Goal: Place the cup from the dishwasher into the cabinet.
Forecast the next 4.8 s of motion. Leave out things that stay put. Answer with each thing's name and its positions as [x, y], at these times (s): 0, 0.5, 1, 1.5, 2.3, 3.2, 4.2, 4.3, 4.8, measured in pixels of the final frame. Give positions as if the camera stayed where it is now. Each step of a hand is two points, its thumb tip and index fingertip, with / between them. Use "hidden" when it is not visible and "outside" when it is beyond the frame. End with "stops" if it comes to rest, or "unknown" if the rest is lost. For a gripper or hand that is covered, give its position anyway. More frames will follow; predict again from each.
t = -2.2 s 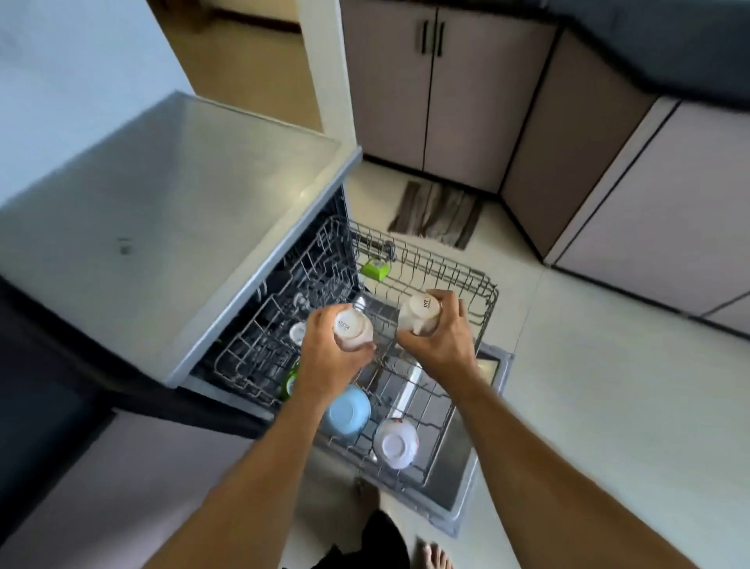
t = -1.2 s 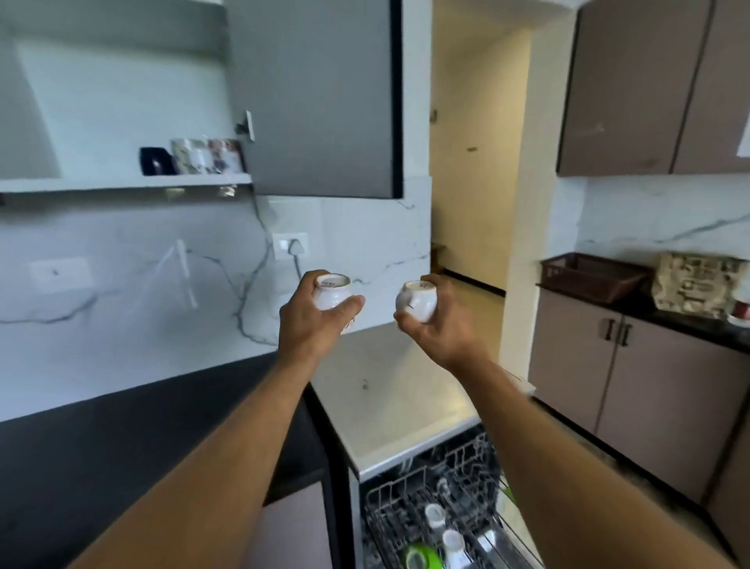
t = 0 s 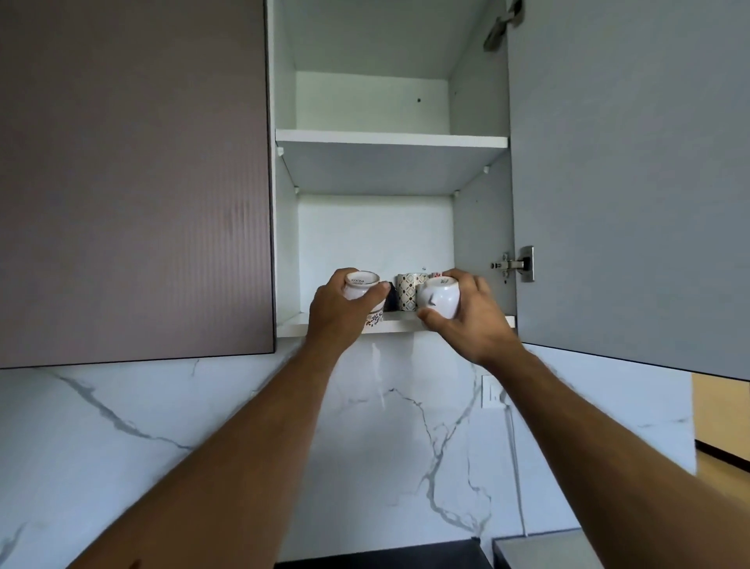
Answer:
white cup with patterned band: [364, 296] [380, 295] [376, 294] [365, 301] [371, 288] [439, 270] [457, 298] stops
white cup with small motifs: [438, 297] [422, 276] [401, 272] [394, 293] [391, 300] [400, 300] stops
left hand: [386, 282]/[368, 279] [396, 281]/[376, 283] [391, 276]/[372, 287] [378, 284]/[358, 289] [379, 272]/[364, 274] [382, 271]/[372, 282] [383, 294]/[390, 300] [386, 297]/[390, 302] [395, 300]/[393, 303]
right hand: [422, 312]/[446, 273] [411, 282]/[427, 258] [397, 275]/[402, 262] [385, 296]/[397, 290] [393, 295]/[387, 292] [424, 271]/[444, 262] [450, 292]/[469, 285] [450, 293]/[467, 286] [449, 288]/[450, 276]

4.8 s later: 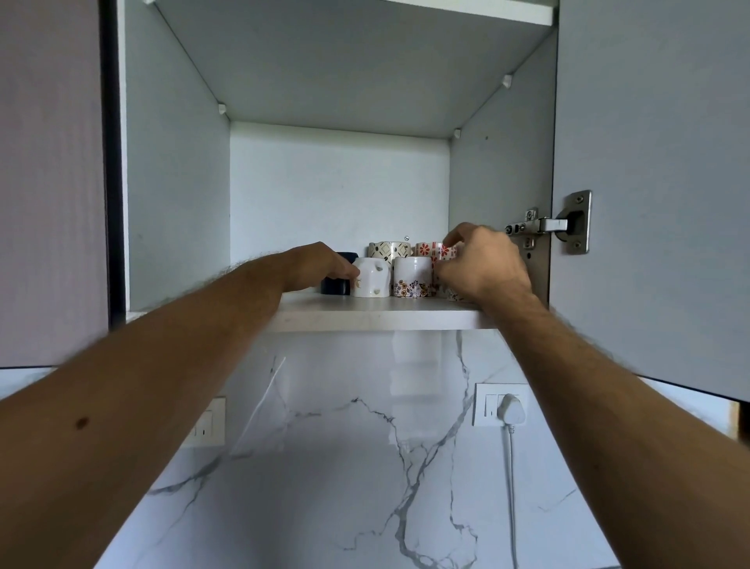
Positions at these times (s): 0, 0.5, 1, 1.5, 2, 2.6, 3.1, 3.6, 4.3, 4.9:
white cup with patterned band: [451, 279] [459, 276] [466, 274] stops
left hand: [357, 277]/[358, 282] [338, 196]/[317, 242] [352, 226]/[326, 238] [276, 380]/[265, 309] outside unknown
right hand: [441, 262]/[445, 244] [432, 253]/[439, 274] [433, 246]/[441, 240] [503, 380]/[550, 341] unknown

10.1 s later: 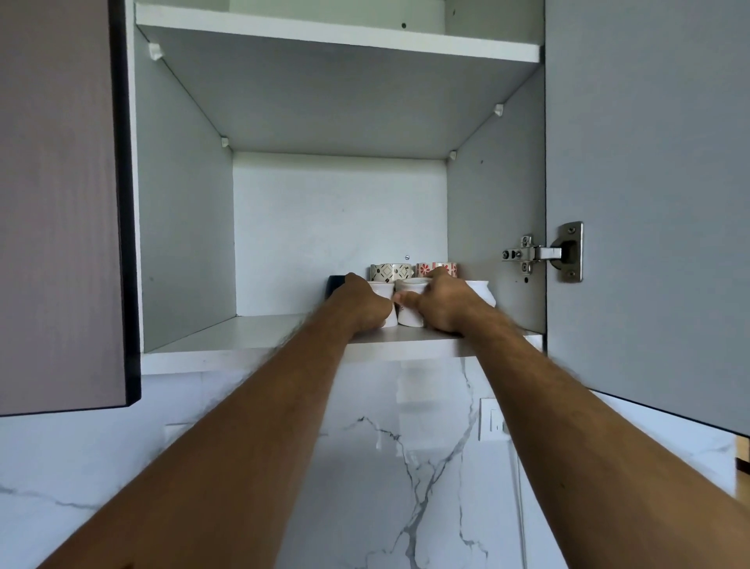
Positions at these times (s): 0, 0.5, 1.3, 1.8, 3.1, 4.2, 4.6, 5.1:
left hand: [383, 311]/[359, 291] [377, 311]/[372, 303] [362, 295]/[340, 275] [355, 287]/[356, 258] [492, 419]/[411, 314] unknown
right hand: [394, 292]/[427, 280] [413, 299]/[415, 276] [420, 286]/[420, 271] [420, 273]/[429, 294] [686, 408]/[731, 347] unknown

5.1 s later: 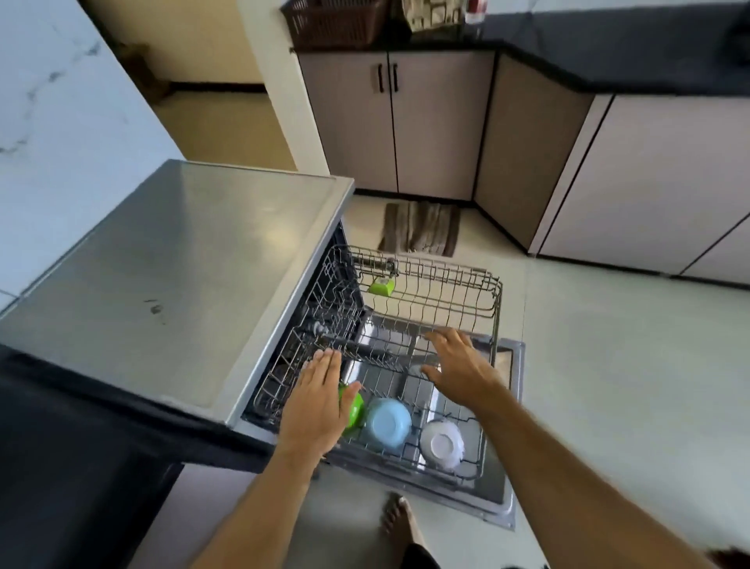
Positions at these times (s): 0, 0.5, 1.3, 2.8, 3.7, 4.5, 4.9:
round green bowl: [352, 407] [352, 407] [345, 401] outside hidden hidden hidden
light blue bowl: [387, 424] [387, 424] [378, 422] [34, 249] hidden hidden hidden
left hand: [357, 380]/[334, 348] [358, 402]/[342, 375] [357, 425]/[335, 382] outside unknown
right hand: [421, 365]/[426, 330] [401, 429]/[388, 390] [388, 444]/[370, 402] [18, 346]/[67, 165] unknown

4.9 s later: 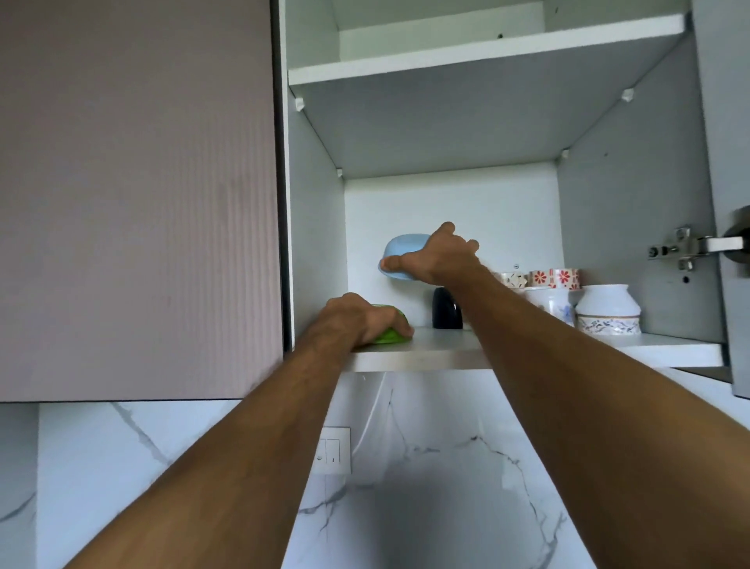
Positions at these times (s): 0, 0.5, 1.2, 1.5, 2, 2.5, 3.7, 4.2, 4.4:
round green bowl: [388, 326] [388, 331] [391, 328] [389, 330] [389, 332] [389, 332] hidden [321, 338] [321, 338]
light blue bowl: [407, 255] [392, 291] hidden hidden hidden hidden hidden hidden hidden
left hand: [411, 329]/[370, 322] [406, 328]/[376, 318] [409, 325]/[368, 313] [401, 323]/[366, 310] [405, 313]/[369, 308] [398, 305]/[374, 317] [409, 270]/[370, 247] [421, 385]/[454, 328] [481, 516]/[523, 433]
right hand: [383, 258]/[439, 239] [366, 299]/[404, 285] [385, 318]/[410, 307] [406, 310]/[406, 305] [410, 311]/[402, 312] [412, 311]/[412, 316] [447, 320]/[445, 332] [543, 366]/[613, 277] [649, 530]/[732, 408]

